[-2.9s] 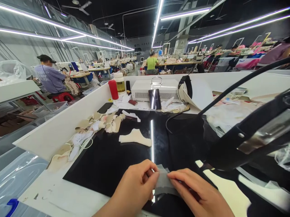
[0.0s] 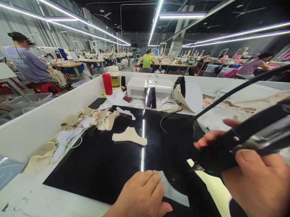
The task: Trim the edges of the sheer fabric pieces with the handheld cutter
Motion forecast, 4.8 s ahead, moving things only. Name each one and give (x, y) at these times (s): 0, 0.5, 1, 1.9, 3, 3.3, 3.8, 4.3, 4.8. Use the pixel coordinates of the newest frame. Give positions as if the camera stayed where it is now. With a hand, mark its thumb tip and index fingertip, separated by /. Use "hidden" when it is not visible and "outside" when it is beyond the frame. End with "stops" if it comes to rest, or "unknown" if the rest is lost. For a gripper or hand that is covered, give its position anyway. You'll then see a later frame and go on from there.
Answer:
black handheld cutter: (247, 139) (223, 140) (218, 139) (223, 139) (213, 139) (204, 138) (286, 168) outside outside
left hand: (178, 215)/(161, 188) (171, 200)/(161, 187) (171, 201)/(160, 187) (170, 201)/(161, 187) (171, 201)/(161, 186) (172, 202)/(160, 188) (170, 205)/(163, 187) (166, 204)/(162, 187) (170, 200)/(167, 188)
right hand: (224, 144)/(228, 125) (189, 150)/(194, 133) (186, 146)/(192, 132) (189, 147)/(194, 132) (182, 144)/(188, 131) (177, 143)/(181, 131) (228, 172)/(224, 147) (249, 185)/(241, 155) (245, 189)/(235, 157)

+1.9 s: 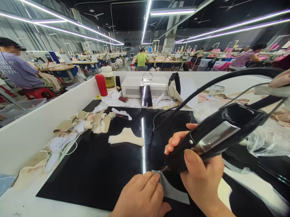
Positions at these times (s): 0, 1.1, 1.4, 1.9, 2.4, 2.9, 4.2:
black handheld cutter: (215, 136) (205, 136) (196, 136) (272, 159) outside outside outside
sheer gray fabric piece: (166, 187) (166, 186) (165, 185) (165, 186) (166, 188) (169, 191) (157, 175)
left hand: (170, 200)/(161, 186) (171, 200)/(160, 186) (172, 201)/(160, 188) (170, 205)/(163, 187) (166, 204)/(162, 187) (169, 200)/(167, 188) (180, 201)/(180, 200)
right hand: (184, 145)/(189, 129) (177, 143)/(182, 128) (171, 142)/(176, 129) (223, 169)/(219, 143) (245, 181)/(236, 150) (241, 186)/(230, 152) (259, 212)/(239, 164)

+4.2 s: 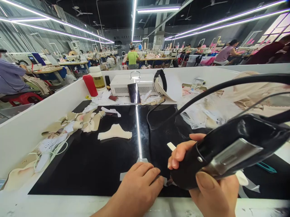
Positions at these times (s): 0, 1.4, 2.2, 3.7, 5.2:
black handheld cutter: (231, 151) (145, 138) (146, 146) (168, 134) (183, 128)
sheer gray fabric piece: (143, 163) (125, 178) (125, 183) (138, 168) (139, 162)
left hand: (161, 181)/(162, 180) (121, 178)/(128, 174) (118, 178)/(129, 176) (136, 199)/(146, 166) (122, 157)/(126, 161)
right hand: (197, 169)/(193, 140) (122, 154)/(133, 132) (121, 161)/(130, 141) (145, 146)/(152, 130) (162, 134)/(170, 121)

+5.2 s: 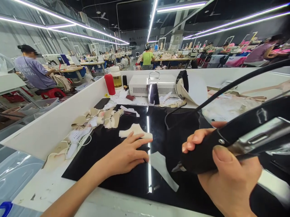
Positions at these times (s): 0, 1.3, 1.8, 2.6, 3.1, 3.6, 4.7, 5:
black handheld cutter: (240, 137) (229, 133) (245, 143) (249, 150) (242, 148) (257, 137) (251, 140) (246, 145)
sheer gray fabric piece: (159, 165) (161, 170) (162, 171) (162, 171) (162, 169) (170, 169) stops
left hand: (141, 157)/(146, 162) (173, 196)/(169, 160) (172, 195)/(170, 156) (173, 194)/(171, 161) (171, 194)/(169, 159) (163, 173)/(169, 175) (166, 193)/(172, 177) (166, 194)/(173, 178)
right hand: (210, 141)/(213, 126) (191, 138)/(199, 126) (203, 148)/(208, 132) (208, 158)/(211, 139) (202, 152)/(207, 138) (218, 139)/(228, 126) (207, 145)/(212, 130) (202, 150)/(209, 135)

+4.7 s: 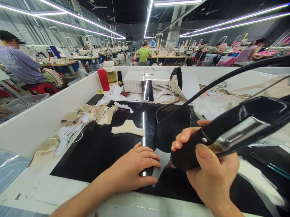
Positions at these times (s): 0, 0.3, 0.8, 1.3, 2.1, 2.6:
black handheld cutter: (231, 133) (227, 137) (223, 146) (244, 131) (252, 130) (246, 128)
left hand: (156, 185)/(162, 170) (156, 186)/(163, 171) (156, 186)/(166, 172) (164, 192)/(167, 170) (164, 194)/(169, 172) (155, 165)/(160, 155)
right hand: (192, 138)/(198, 124) (188, 143)/(195, 129) (187, 156)/(192, 138) (208, 131)/(218, 120) (214, 130)/(228, 120) (210, 130)/(221, 119)

